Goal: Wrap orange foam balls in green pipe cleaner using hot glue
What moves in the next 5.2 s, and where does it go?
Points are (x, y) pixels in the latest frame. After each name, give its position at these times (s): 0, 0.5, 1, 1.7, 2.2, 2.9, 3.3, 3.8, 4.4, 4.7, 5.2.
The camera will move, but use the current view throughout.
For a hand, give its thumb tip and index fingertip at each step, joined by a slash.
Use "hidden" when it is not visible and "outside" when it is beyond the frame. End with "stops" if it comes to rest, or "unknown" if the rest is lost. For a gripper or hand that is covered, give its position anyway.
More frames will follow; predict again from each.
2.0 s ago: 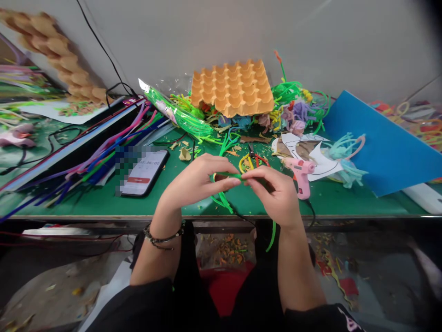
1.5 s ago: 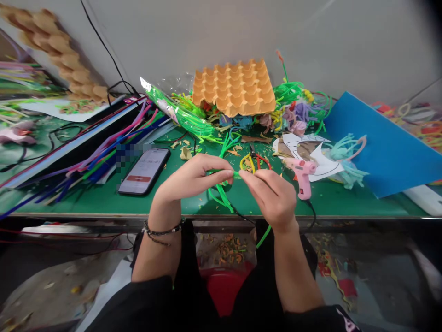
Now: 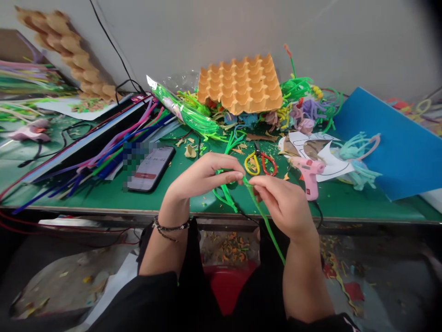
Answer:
long green pipe cleaner: (270, 231) (278, 248) (335, 224) (325, 195) (363, 179) (359, 233) (307, 172) (347, 238) (342, 215) (313, 183) (345, 250)
left hand: (249, 177)/(241, 185) (255, 168)/(250, 177) (261, 175)/(257, 177) (255, 178)/(249, 188) (266, 183)/(259, 184) (261, 185)/(254, 197) (262, 180)/(259, 177) (253, 180)/(245, 190) (262, 181)/(259, 179) (265, 180)/(261, 179) (258, 178)/(255, 189)
right hand: (257, 185)/(246, 188) (257, 181)/(251, 173) (265, 175)/(262, 198) (265, 194)/(261, 189) (275, 168)/(282, 182) (265, 190)/(263, 180) (274, 169)/(275, 201) (267, 191)/(265, 190) (285, 175)/(284, 179) (290, 169)/(288, 167) (277, 176)/(272, 171)

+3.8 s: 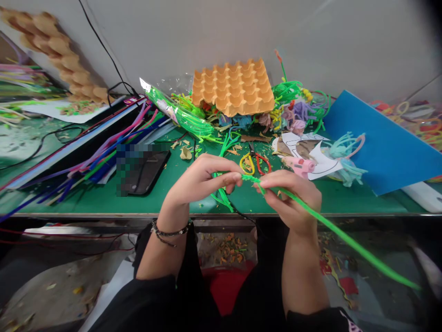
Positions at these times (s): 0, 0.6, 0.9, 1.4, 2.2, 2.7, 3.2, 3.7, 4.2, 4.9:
long green pipe cleaner: (333, 228) (328, 207) (302, 179) (331, 239) (311, 177) (340, 237) (332, 248) (299, 261) (343, 185) (343, 170)
left hand: (247, 179)/(240, 188) (255, 179)/(253, 177) (258, 178)/(255, 177) (252, 176)/(249, 187) (251, 169)/(250, 171) (252, 183)/(249, 188) (249, 186)/(244, 194) (253, 188)/(246, 191) (257, 177)/(256, 179) (255, 174)/(250, 172)
right hand: (261, 189)/(258, 187) (277, 173)/(276, 177) (281, 167)/(280, 165) (269, 175)/(264, 170) (274, 165)/(281, 194) (271, 193)/(259, 188) (267, 198)/(255, 190) (262, 205)/(253, 199) (277, 182)/(277, 197) (284, 160)/(271, 183)

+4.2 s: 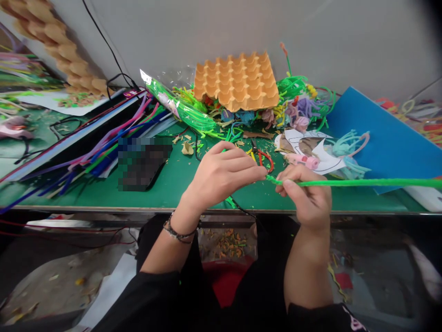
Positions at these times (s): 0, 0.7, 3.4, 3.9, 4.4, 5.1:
long green pipe cleaner: (352, 183) (353, 167) (316, 224) (259, 154) (329, 142) (363, 129)
left hand: (263, 173)/(262, 175) (260, 170)/(255, 168) unknown
right hand: (283, 178)/(282, 193) (291, 156)/(276, 180) (268, 179)/(269, 187) (263, 166)/(268, 175) (263, 155)/(267, 161) (280, 138)/(266, 146)

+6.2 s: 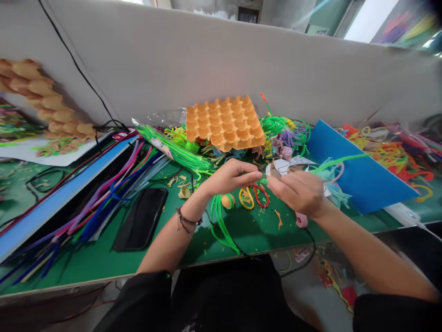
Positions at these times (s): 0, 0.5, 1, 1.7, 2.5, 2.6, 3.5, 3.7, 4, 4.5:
long green pipe cleaner: (319, 170) (311, 169) (289, 203) (256, 186) (342, 180) (344, 182) (340, 183) (344, 190) (269, 186) (269, 192)
left hand: (265, 175)/(245, 186) (267, 178)/(248, 188) (267, 182)/(255, 190) (257, 181)/(252, 192) (262, 187)/(258, 201) (264, 193)/(258, 204) (269, 187)/(259, 198) (271, 191)/(258, 200) (269, 189)/(258, 192) (162, 211)/(142, 195)
right hand: (271, 182)/(268, 182) (269, 181)/(269, 186) (268, 177)/(272, 189) (264, 180)/(264, 181) (270, 184)/(269, 187) (270, 186)/(268, 189) (269, 184)/(265, 182) (271, 188)/(271, 186) (272, 189)/(276, 204) (274, 195)/(273, 198)

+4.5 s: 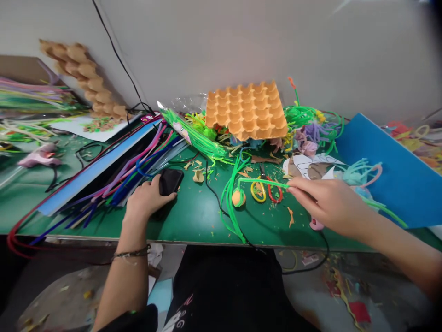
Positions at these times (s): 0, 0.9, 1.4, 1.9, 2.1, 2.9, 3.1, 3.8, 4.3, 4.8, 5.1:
long green pipe cleaner: (285, 186) (359, 183) (359, 178) (362, 175) (365, 175) (272, 179) (279, 174) (292, 182) (296, 193) (276, 193) (294, 193)
orange ball with green wrapping: (238, 198) (238, 198) (238, 198) (238, 198) (238, 198) (238, 198) (238, 198) (238, 197) (234, 187) (236, 191) (233, 200)
left hand: (177, 191)/(161, 174) (270, 201)/(271, 202) (268, 196)/(269, 206) (270, 201)/(270, 211) (272, 198)/(269, 205) (268, 185)/(266, 183) (264, 179)/(264, 184) (240, 204)/(235, 182) (237, 195)/(234, 174) (241, 200)/(237, 180) (239, 212)/(235, 189)
right hand: (290, 189)/(289, 193) (277, 191)/(279, 189) (274, 196)/(274, 195) (279, 200)/(274, 197) (278, 198)/(276, 198) (272, 180)/(272, 183) (285, 174)/(277, 175) (302, 190)/(292, 184) (305, 205)/(297, 196) (284, 201)/(277, 197) (306, 203)/(292, 191)

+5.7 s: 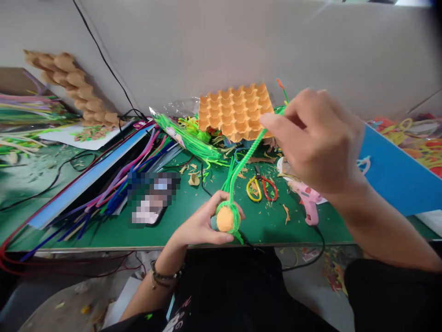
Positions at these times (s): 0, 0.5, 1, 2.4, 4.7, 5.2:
long green pipe cleaner: (259, 138) (241, 170) (245, 171) (228, 134) (231, 136) (232, 137)
orange ball with green wrapping: (226, 219) (228, 213) (233, 200) (230, 172) stops
left hand: (233, 240)/(231, 205) (228, 230)/(236, 195) (228, 199)/(241, 192) (222, 171)/(235, 164) (222, 164)/(232, 168) (227, 168)/(237, 168)
right hand: (278, 118)/(266, 128) (248, 165)/(245, 167) (251, 170)/(246, 169) (252, 171)/(247, 161) unknown

